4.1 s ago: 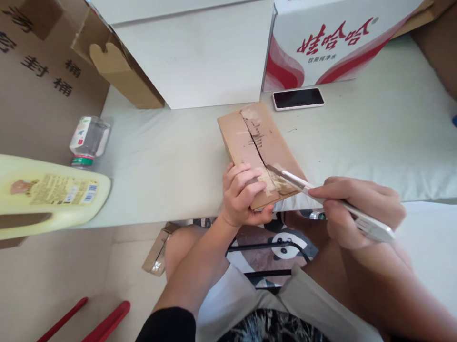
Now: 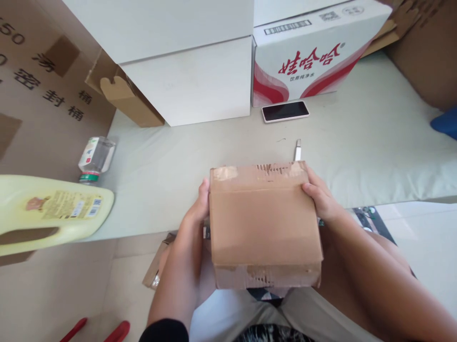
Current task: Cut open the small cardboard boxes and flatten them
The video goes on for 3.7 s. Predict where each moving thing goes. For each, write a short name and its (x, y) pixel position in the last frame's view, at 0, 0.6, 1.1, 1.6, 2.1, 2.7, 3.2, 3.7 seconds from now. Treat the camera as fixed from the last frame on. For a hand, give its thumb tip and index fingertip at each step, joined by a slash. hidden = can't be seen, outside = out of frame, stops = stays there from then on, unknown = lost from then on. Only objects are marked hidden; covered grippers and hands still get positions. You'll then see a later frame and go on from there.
small brown cardboard box: (264, 225) (262, 227) (225, 196) (231, 189) (229, 185) (241, 188) (362, 83) hidden
left hand: (205, 177)/(227, 172) (211, 188)/(216, 169) (171, 170)/(177, 185) (168, 169)/(202, 166) (173, 174)/(206, 166) (175, 174)/(193, 163) (179, 166)/(202, 164) (181, 164)/(202, 164)
right hand: (301, 182)/(284, 168) (309, 172)/(300, 153) (274, 198)/(272, 169) (284, 182)/(274, 167) (282, 182)/(268, 169) (298, 173)/(287, 169) (379, 153)/(381, 160) unknown

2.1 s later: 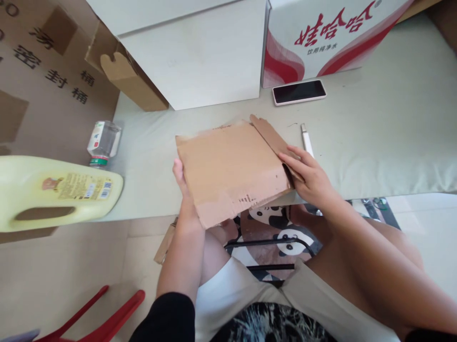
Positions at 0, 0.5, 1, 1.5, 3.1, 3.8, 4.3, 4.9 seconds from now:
small brown cardboard box: (234, 171) (247, 174) (398, 49) hidden hidden hidden hidden hidden
small brown cardboard box: (131, 78) (131, 78) (131, 78) (131, 78) hidden (235, 159) (255, 143) (254, 151)
left hand: (177, 157)/(210, 151) (179, 158)/(197, 147) (183, 150)/(206, 148) (185, 148)/(206, 148) (122, 167)/(129, 163) (110, 172)/(127, 158) (194, 153)/(209, 148) (213, 149)/(204, 129)
right hand: (290, 168)/(276, 155) (309, 159)/(296, 155) (407, 136)/(407, 144) unknown

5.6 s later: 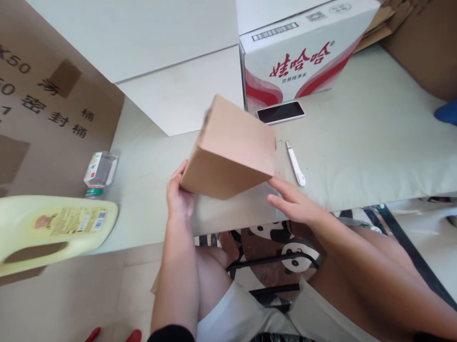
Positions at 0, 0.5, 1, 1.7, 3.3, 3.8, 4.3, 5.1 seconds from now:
small brown cardboard box: (230, 152) (252, 160) (238, 171) (238, 172) (240, 171) stops
white utility knife: (296, 164) (296, 164) (296, 164) (284, 157) (301, 217) (312, 213) (318, 216) (330, 199)
left hand: (178, 172)/(187, 167) (240, 190)/(240, 202) (233, 208)/(239, 186) (230, 206)/(235, 185) (233, 207)/(237, 183) stops
right hand: (265, 196)/(252, 173) (286, 187)/(277, 174) (273, 196)/(269, 187) (295, 169)/(285, 162) (294, 210)/(280, 217) (303, 207)/(288, 212) (307, 208)/(293, 215) (336, 199)/(335, 207)

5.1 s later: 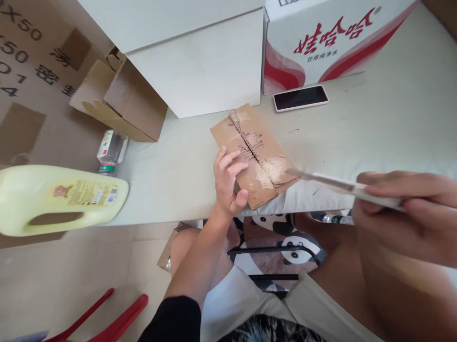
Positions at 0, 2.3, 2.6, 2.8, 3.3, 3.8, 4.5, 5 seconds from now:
small brown cardboard box: (254, 157) (273, 209) (254, 180) (243, 164) (252, 167) (268, 156) (260, 186) (431, 43)
white utility knife: (353, 191) (314, 158) stops
left hand: (246, 194)/(248, 168) (223, 192)/(238, 190) unknown
right hand: (359, 191)/(357, 200) (316, 166)/(300, 147) (323, 156)/(315, 142) (305, 170)/(300, 149) (323, 154)/(325, 145) (270, 192)/(269, 193) (313, 160)/(309, 164) (448, 120)/(410, 137)

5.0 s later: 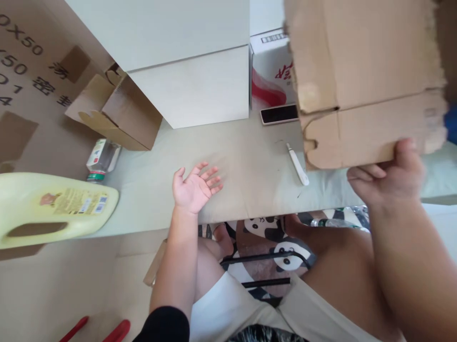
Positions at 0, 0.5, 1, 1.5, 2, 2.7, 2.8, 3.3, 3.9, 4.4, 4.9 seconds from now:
small brown cardboard box: (368, 81) (438, 21) hidden hidden hidden hidden hidden hidden hidden hidden hidden
small brown cardboard box: (119, 114) (119, 114) (119, 114) (119, 114) (149, 130) (259, 169) (259, 167) (252, 177) (235, 154) (254, 165) (245, 171)
left hand: (184, 165)/(204, 165) (182, 165)/(201, 167) (154, 170)/(170, 167) (114, 188)/(119, 185) (93, 205)/(105, 201) (194, 177)/(204, 164) (201, 169)/(205, 160) (206, 168)/(206, 153) (178, 165)/(185, 160) (235, 187)/(236, 203) (225, 184)/(229, 169)
right hand: (386, 135)/(366, 147) (439, 66)/(440, 78) (279, 112)/(277, 110) (108, 148)/(96, 143) (138, 146)/(140, 148) (277, 169)/(293, 146) (281, 168)/(299, 139) (284, 185)/(279, 170) (263, 200)/(249, 177) (278, 192)/(271, 173) (271, 195)/(263, 184)

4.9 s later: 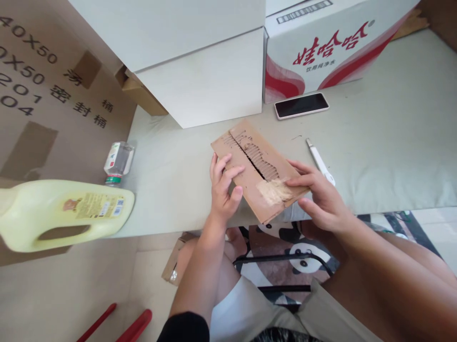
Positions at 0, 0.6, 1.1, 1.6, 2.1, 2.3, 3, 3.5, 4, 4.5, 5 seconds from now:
white utility knife: (321, 162) (318, 155) (322, 166) (328, 184) (339, 215) (353, 217) (355, 213) (372, 204) (332, 161) (308, 174) (360, 198)
left hand: (241, 189)/(244, 171) (238, 187)/(243, 170) (238, 187)/(243, 169) (238, 187)/(242, 169) (238, 187)/(242, 169) (239, 188)/(244, 169) (240, 188)/(244, 169) (238, 188)/(243, 169) (263, 208)/(252, 170) (275, 207)/(252, 172) (275, 202)/(260, 187)
right hand: (294, 202)/(285, 188) (317, 169)/(309, 156) unknown

